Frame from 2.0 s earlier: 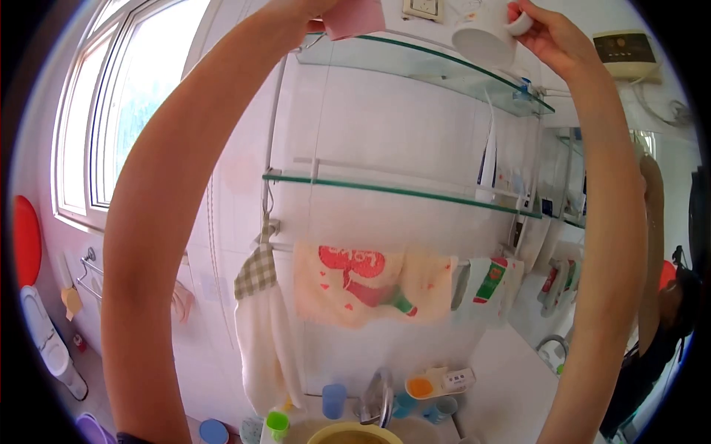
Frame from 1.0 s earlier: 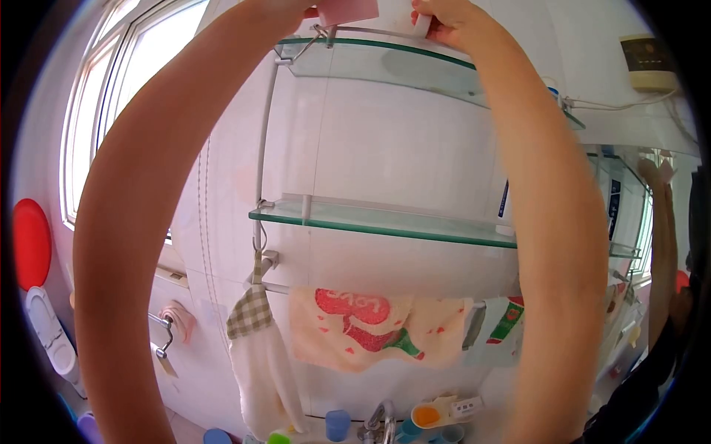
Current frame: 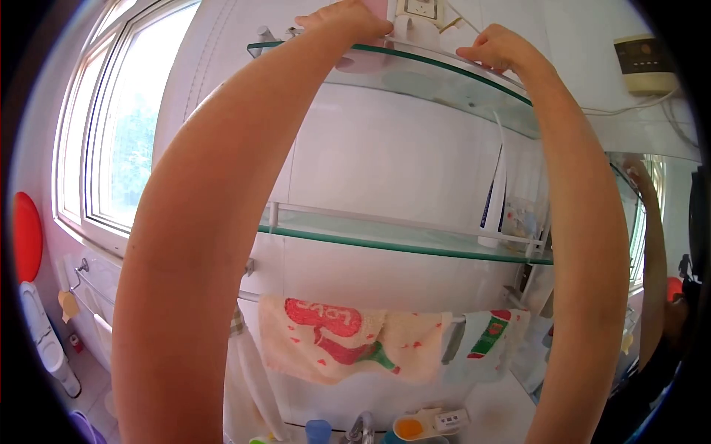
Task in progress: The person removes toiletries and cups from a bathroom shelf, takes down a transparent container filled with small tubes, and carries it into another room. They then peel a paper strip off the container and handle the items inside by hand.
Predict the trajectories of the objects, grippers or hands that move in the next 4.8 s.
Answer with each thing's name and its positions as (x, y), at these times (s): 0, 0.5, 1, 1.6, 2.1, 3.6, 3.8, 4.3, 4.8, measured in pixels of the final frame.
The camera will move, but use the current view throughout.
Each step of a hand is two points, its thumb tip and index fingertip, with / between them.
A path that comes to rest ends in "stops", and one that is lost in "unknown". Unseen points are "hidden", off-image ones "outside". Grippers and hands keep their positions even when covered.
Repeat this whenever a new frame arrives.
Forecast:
pink cup: (367, 39) (365, 44) (361, 52) stops
small blue and white box: hidden hidden hidden (480, 39) outside hidden hidden hidden hidden
blue and white toothpaste tube: (493, 191) (493, 191) (493, 191) (493, 191) (493, 191) (493, 191) (493, 191) (493, 191) (504, 165)
left hand: (380, 26)/outside (384, 23)/(369, 6) unknown

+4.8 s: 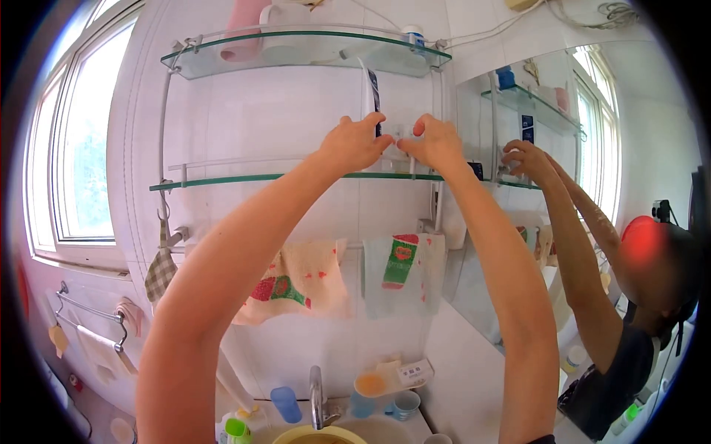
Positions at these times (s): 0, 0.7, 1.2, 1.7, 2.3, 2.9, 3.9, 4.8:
blue and white toothpaste tube: (371, 98) (343, 110) (338, 137) (336, 139) (334, 138) (338, 137) (341, 139) (326, 128)
clear container of small tubes: (398, 144) (402, 146) (399, 151) (400, 150) (392, 153) (376, 144) (384, 142) (395, 140)
left hand: (388, 139)/(380, 119) (364, 134)/(352, 116) (340, 131)/(333, 121) (342, 131)/(337, 122) (334, 127)/(331, 118) (329, 125)/(324, 116) (327, 124)/(324, 116) (317, 123)/(315, 114)
right hand: (400, 146)/(420, 134) (402, 144)/(422, 136) (396, 143)/(419, 144) (398, 142)/(420, 145) (395, 142)/(412, 140) (381, 150)/(398, 133) (381, 145)/(405, 131) (389, 140)/(416, 130)

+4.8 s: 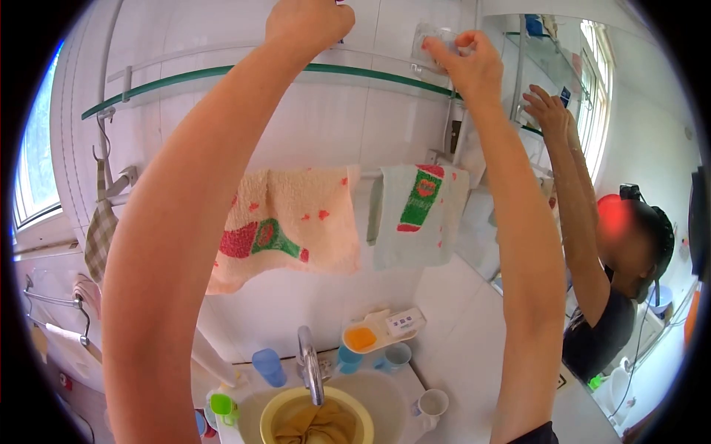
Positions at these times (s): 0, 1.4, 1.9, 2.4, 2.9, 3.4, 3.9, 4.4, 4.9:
blue and white toothpaste tube: (339, 22) hidden hidden outside outside outside outside outside outside
clear container of small tubes: (435, 49) (445, 41) (459, 35) (466, 26) (526, 11) (584, 45) (627, 57) (581, 126) (572, 199)
left hand: (333, 10)/(330, 1) (332, 12)/(329, 2) (336, 14)/outside (327, 16)/outside (322, 21)/outside (318, 21)/outside (320, 16)/outside (287, 5)/outside (282, 3)/outside
right hand: (427, 47)/(457, 46) (448, 32)/(475, 39) (468, 26)/(487, 41) (473, 17)/(497, 33) outside/(554, 18) (614, 22)/(586, 24) unknown

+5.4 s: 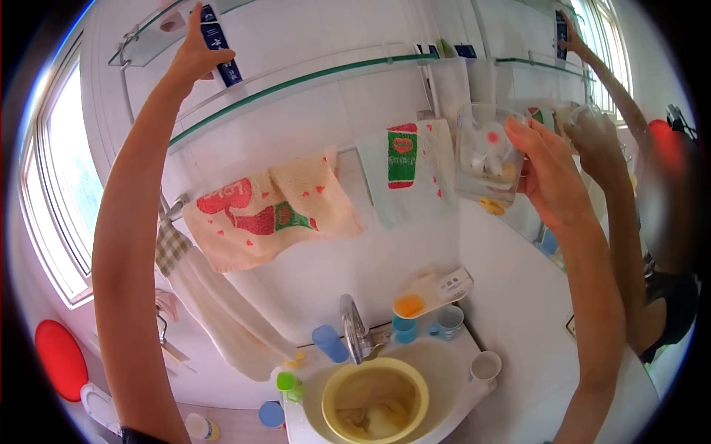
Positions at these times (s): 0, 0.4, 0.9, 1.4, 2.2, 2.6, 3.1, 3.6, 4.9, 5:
clear container of small tubes: (489, 153) (487, 182) (463, 218) (343, 300) outside outside hidden hidden hidden hidden
left hand: (233, 50)/(207, 9) (237, 55)/(205, 31) (232, 54)/(192, 30) (350, 365)/(298, 233) outside/(145, 436) unknown
right hand: (512, 121)/(500, 134) (504, 165)/(504, 169) (479, 198)/(480, 199) (356, 313)/(376, 272) outside/(148, 441) outside unknown

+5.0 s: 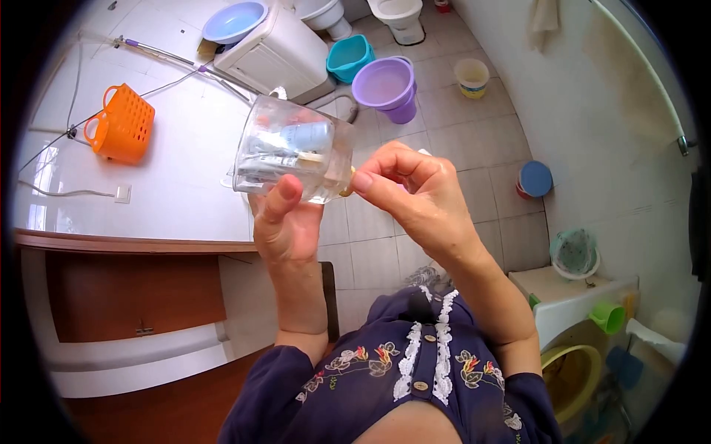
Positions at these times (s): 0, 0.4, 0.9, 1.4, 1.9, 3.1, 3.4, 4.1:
clear container of small tubes: (293, 151) (305, 147) (314, 154) (286, 186) (261, 210) (202, 348) (209, 363) (198, 369)
left hand: (290, 180)/(274, 115) (303, 178)/(284, 108) (310, 186)/(289, 114) (279, 212)/(260, 162) (265, 214)/(261, 186) (203, 342)/(195, 350) (208, 357)/(207, 372) (195, 363)/(199, 378)
right hand: (356, 181)/(361, 181) (395, 155)/(388, 156) (386, 182)/(379, 181) (460, 208)/(456, 208) (537, 243)/(524, 242) (343, 221)/(346, 227) (383, 211)/(386, 210) (233, 263)/(234, 264)

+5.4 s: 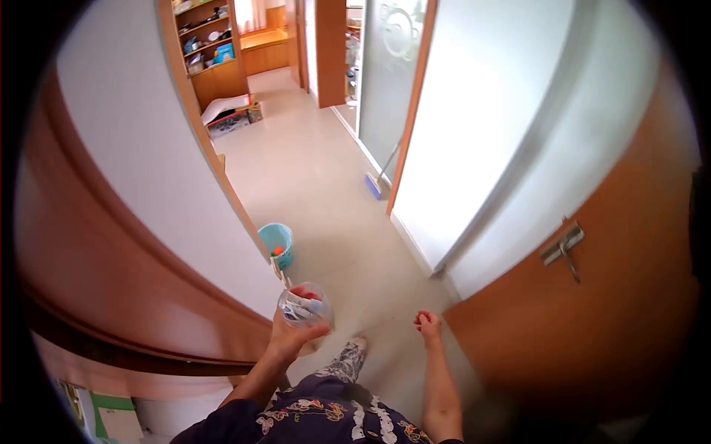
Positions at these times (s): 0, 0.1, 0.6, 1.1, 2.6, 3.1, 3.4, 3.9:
clear container of small tubes: (304, 307) (310, 283) (300, 186) (300, 125) (283, 61) (278, 55) (274, 53) (256, 55)
left hand: (321, 332)/(300, 292) (331, 302)/(307, 267) (322, 191)/(297, 180) (317, 122)/(290, 125) (290, 59)/(279, 62) (285, 53)/(276, 56) (280, 51)/(271, 54) (261, 53)/(252, 57)
right hand: (419, 319)/(416, 318) (418, 316)/(415, 316) (439, 308)/(439, 309) (398, 161)/(396, 163) (338, 101)/(337, 102) (340, 104)/(339, 105) (334, 95)/(334, 96) (305, 78)/(305, 79)

